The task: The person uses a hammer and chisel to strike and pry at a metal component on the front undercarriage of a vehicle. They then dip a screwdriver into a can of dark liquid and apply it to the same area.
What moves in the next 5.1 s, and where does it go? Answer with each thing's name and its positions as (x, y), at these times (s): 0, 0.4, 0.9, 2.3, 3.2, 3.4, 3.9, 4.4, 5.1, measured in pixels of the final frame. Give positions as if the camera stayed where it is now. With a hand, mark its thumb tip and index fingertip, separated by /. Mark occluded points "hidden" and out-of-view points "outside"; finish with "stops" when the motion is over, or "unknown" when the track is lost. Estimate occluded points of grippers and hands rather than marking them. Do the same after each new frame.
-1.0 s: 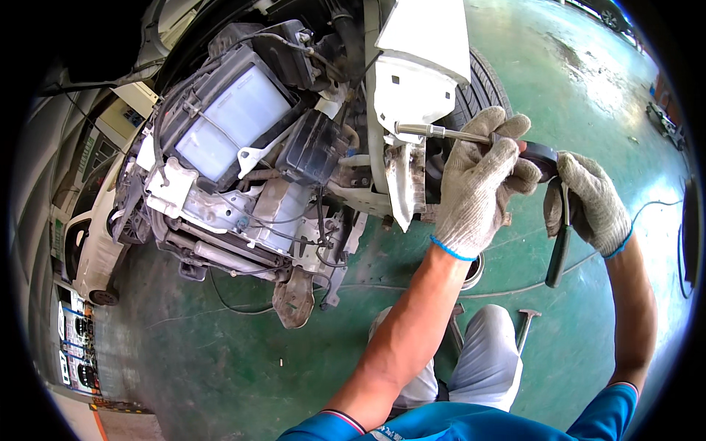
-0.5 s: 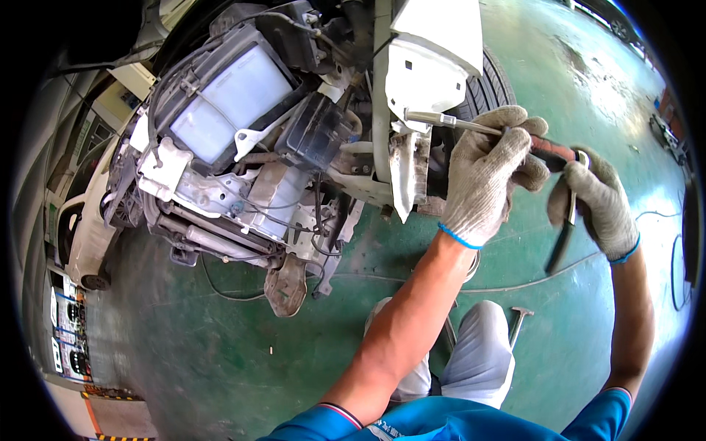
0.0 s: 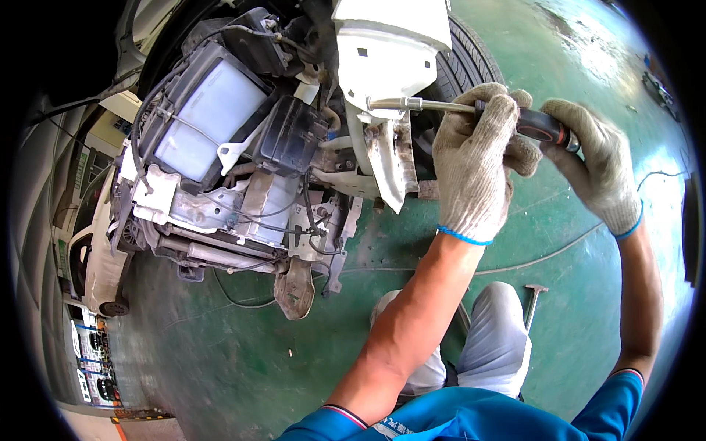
red and black socket driver with ratchet handle: (491, 111) (489, 113) (493, 111) (515, 95) (516, 104) (509, 105) (509, 101) (502, 108) (493, 116)
left hand: (505, 101)/(499, 86) (500, 98)/(502, 92) (499, 94)/(502, 94) (516, 87)/(516, 82) (519, 96)/(517, 89) (515, 93)/(515, 88) (510, 92)/(509, 79) (508, 102)/(510, 88) (506, 109)/(504, 91)
right hand: (546, 148)/(550, 115) (547, 141)/(549, 108) (547, 137)/(546, 105) (579, 131)/(559, 125) (557, 137)/(561, 104) (572, 137)/(552, 125) (582, 128)/(552, 132) (561, 149)/(556, 124) (573, 144)/(545, 147)

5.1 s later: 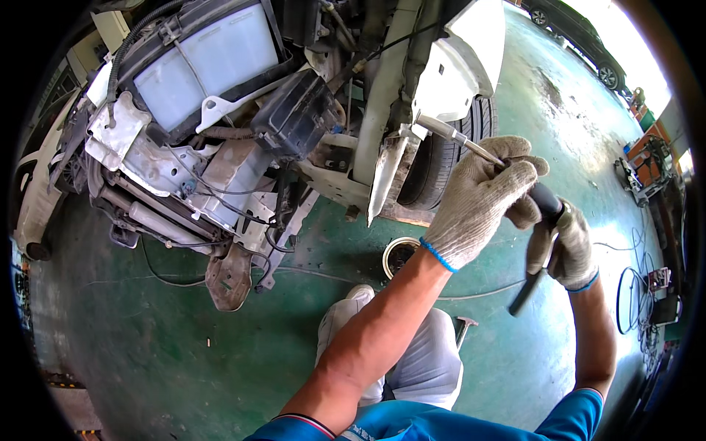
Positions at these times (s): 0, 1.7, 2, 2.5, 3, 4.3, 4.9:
red and black socket driver with ratchet handle: (507, 168) (510, 162) (505, 161) (552, 182) (484, 176) (520, 171) (489, 170)
left hand: (529, 170)/(527, 151) (525, 156)/(527, 151) (523, 159)/(523, 147) (391, 140)/(362, 108) (411, 139)/(385, 110) (394, 139)/(378, 112) (405, 140)/(382, 108)
right hand: (568, 214)/(535, 206) (535, 199)/(537, 172) (533, 203)/(531, 166) (562, 220)/(563, 195) (501, 206)/(503, 185) (541, 211)/(535, 188) (513, 212)/(499, 185)

